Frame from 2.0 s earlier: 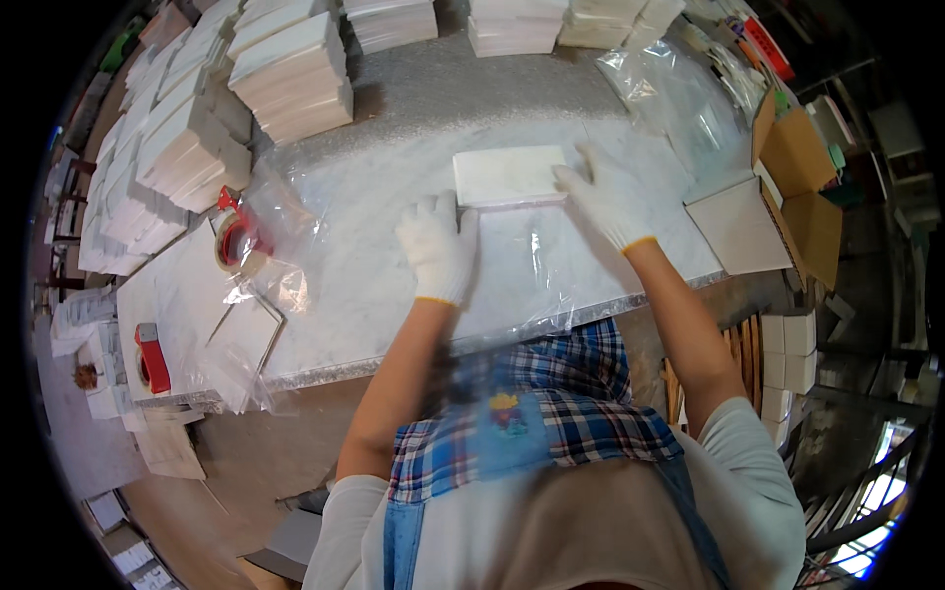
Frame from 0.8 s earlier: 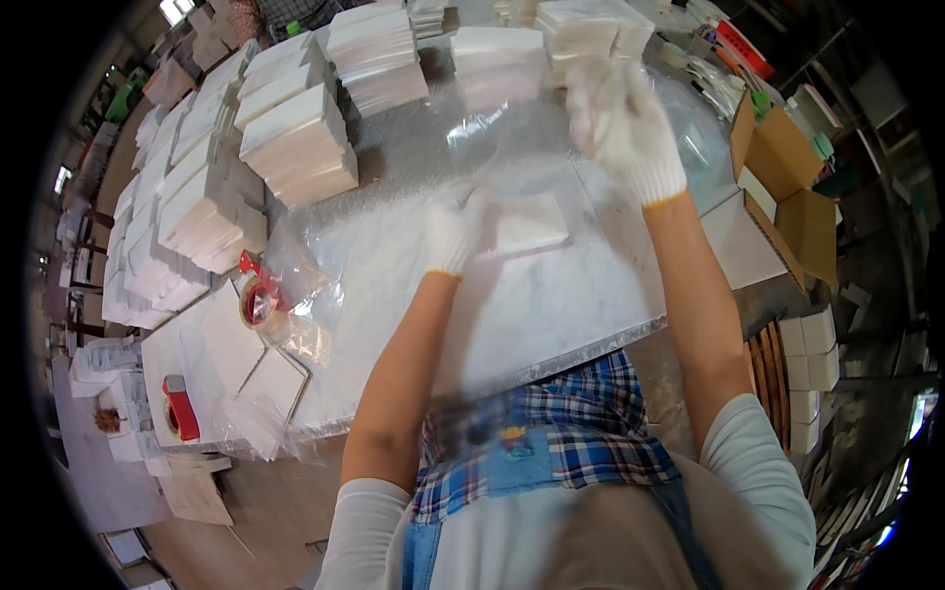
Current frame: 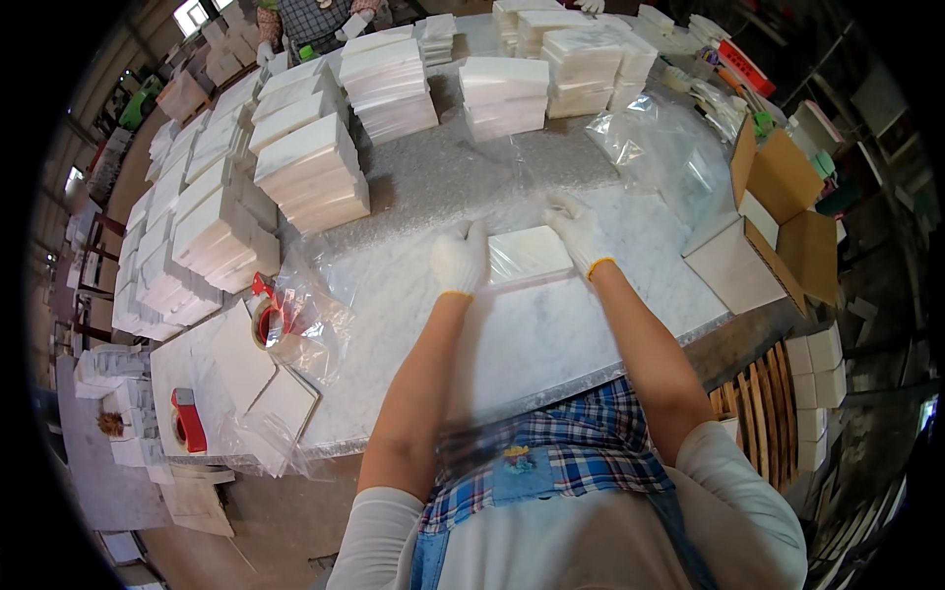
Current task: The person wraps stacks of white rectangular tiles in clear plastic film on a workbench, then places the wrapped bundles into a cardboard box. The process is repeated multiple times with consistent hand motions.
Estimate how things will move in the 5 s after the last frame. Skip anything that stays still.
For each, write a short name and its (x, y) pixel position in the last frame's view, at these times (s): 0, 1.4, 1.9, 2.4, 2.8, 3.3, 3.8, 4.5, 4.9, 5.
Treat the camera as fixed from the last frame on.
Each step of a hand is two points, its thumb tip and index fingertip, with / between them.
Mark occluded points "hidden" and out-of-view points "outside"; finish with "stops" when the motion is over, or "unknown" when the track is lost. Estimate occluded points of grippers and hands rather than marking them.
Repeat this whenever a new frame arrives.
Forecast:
clear plastic film: (520, 206) (518, 230) (508, 232) (506, 219) (509, 222) (511, 228) (515, 233) (544, 258) (539, 342) (538, 339)
small bunch of white tiles: (505, 72) (497, 72) (491, 70) (519, 266) (515, 283) (515, 286) (523, 295) stops
left hand: (480, 223)/(479, 234) (488, 229)/(480, 236) (482, 226)/(477, 230) (486, 225)/(483, 231) (485, 225)/(479, 229) (483, 222)/(478, 226) (493, 206)/(493, 206) (524, 224)/(535, 216) (532, 417)/(534, 412) (529, 414)/(531, 407)
right hand: (545, 216)/(548, 199) (509, 94)/(505, 43) (508, 97)/(514, 41) (539, 303)/(523, 235) (538, 323)/(516, 261) (534, 328)/(516, 264) (538, 229)/(548, 236) (596, 229)/(575, 216) (589, 381)/(582, 378) (582, 380)/(578, 376)

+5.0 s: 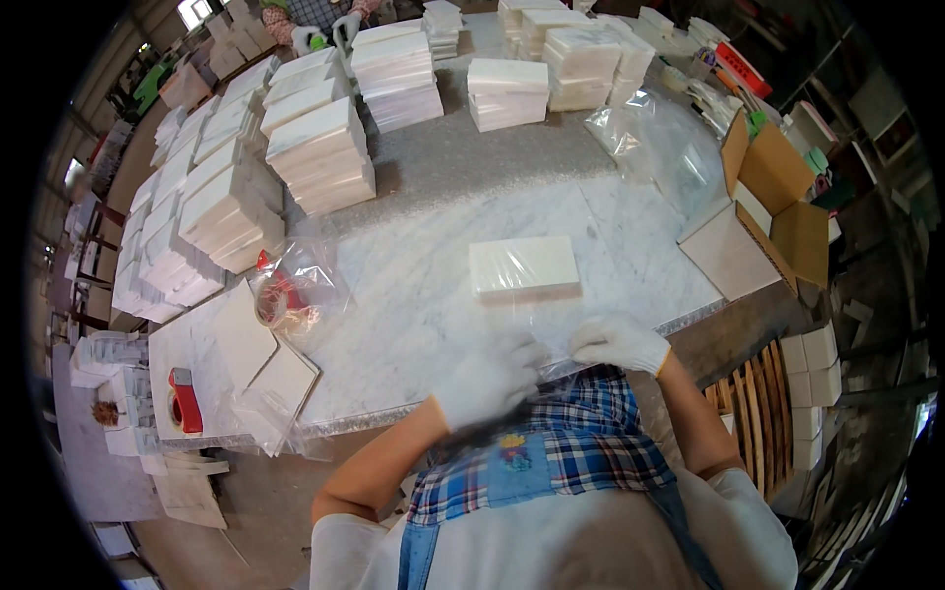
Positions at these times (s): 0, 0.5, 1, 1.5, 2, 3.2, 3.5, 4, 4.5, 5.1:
clear plastic film: (539, 316) (549, 317) (550, 333) (550, 320) (547, 312) (541, 314) (530, 330) (521, 286) (528, 226) (556, 302)
small bunch of white tiles: (508, 74) (508, 74) (505, 77) (505, 78) (531, 236) (519, 264) (526, 261) stops
left hand: (529, 387)/(532, 381) (546, 379)/(557, 360) (552, 390)/(573, 353) (553, 378)/(572, 352) (545, 388)/(549, 375) (541, 386)/(535, 382) (533, 407)/(537, 398) (509, 273)/(514, 264) (495, 171)/(495, 180) (538, 330)/(535, 314)
right hand: (582, 357)/(577, 354) (578, 230)/(572, 225) (525, 97)/(525, 59) (524, 107)/(535, 60) (558, 274)/(556, 208) (565, 274)/(563, 222) (585, 310)/(563, 280) (554, 288)/(553, 255) (558, 247)/(572, 225) (587, 322)/(580, 307)

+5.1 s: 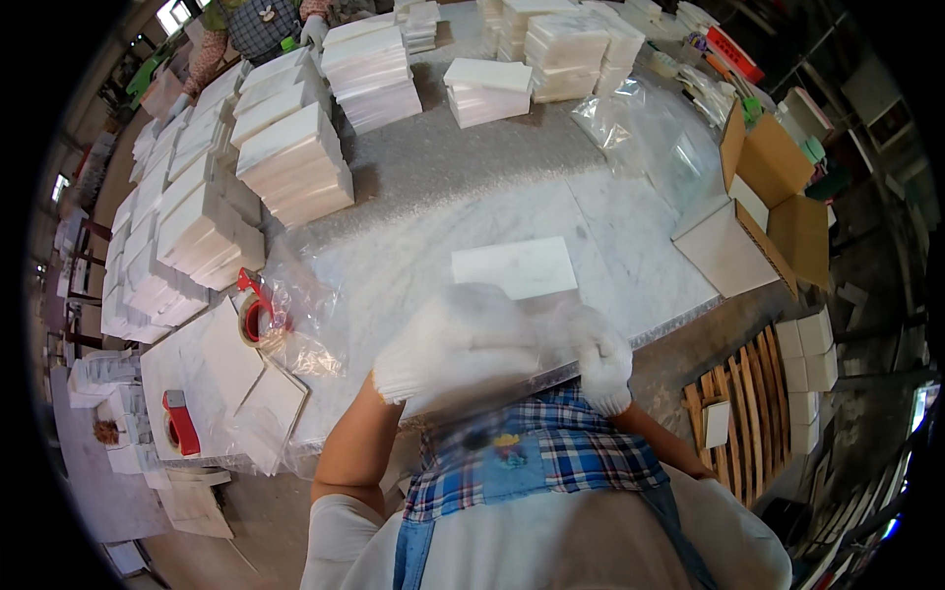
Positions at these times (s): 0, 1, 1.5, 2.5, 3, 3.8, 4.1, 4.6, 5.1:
clear plastic film: (543, 317) (516, 241) (517, 234) (508, 216) (511, 207) (497, 275) (521, 272) stops
small bunch of white tiles: (489, 75) (489, 75) (482, 73) (508, 263) (516, 266) (504, 258) (517, 254) stops
left hand: (524, 356)/(521, 338) (481, 207)/(477, 213) (486, 212)/(480, 218) (485, 204)/(481, 210) (475, 178)/(480, 185) (469, 305)/(469, 290) (506, 274)/(499, 228) (496, 293)/(505, 245) (495, 287)/(505, 240)
right hand: (577, 332)/(569, 316) (556, 206)/(559, 206) (498, 97)/(508, 51) (539, 298)/(526, 224) (547, 217)/(565, 205) (562, 286)/(554, 274) (567, 294)/(557, 280) (572, 307)/(559, 289) (575, 297)/(569, 280)

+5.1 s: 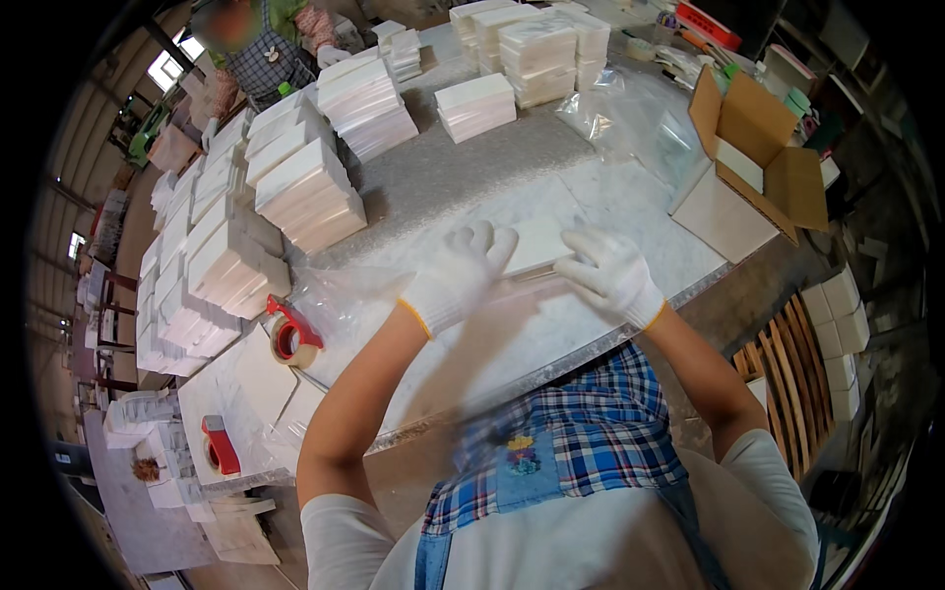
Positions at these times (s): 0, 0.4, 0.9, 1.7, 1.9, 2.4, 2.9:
clear plastic film: (527, 261) (529, 260) (509, 264) (524, 298) (524, 303) (521, 309) (519, 310)
stack of white tiles: (532, 291) (532, 291) (514, 290) (529, 324) (528, 331) (523, 335) (516, 334)
small bunch of white tiles: hidden (535, 280) (513, 282) (526, 309) (526, 316) (523, 322) (518, 322)
small bunch of white tiles: (528, 281) (528, 281) (511, 275) (524, 296) (524, 302) (517, 309) (513, 309)
small bunch of white tiles: (520, 248) (522, 249) (506, 254) (520, 279) (520, 285) (515, 293) (508, 291)
left hand: (501, 281)/(504, 236) (502, 285)/(507, 239) (490, 261)/(475, 266) (517, 348)/(465, 265) (523, 358)/(452, 273) (518, 365)/(461, 281) (492, 360)/(456, 273)
right hand: (575, 279)/(566, 263) (584, 247)/(585, 223) (539, 234)/(541, 228) (561, 335)/(570, 239) (557, 335)/(575, 244) (555, 334)/(562, 257) (558, 343)/(543, 261)

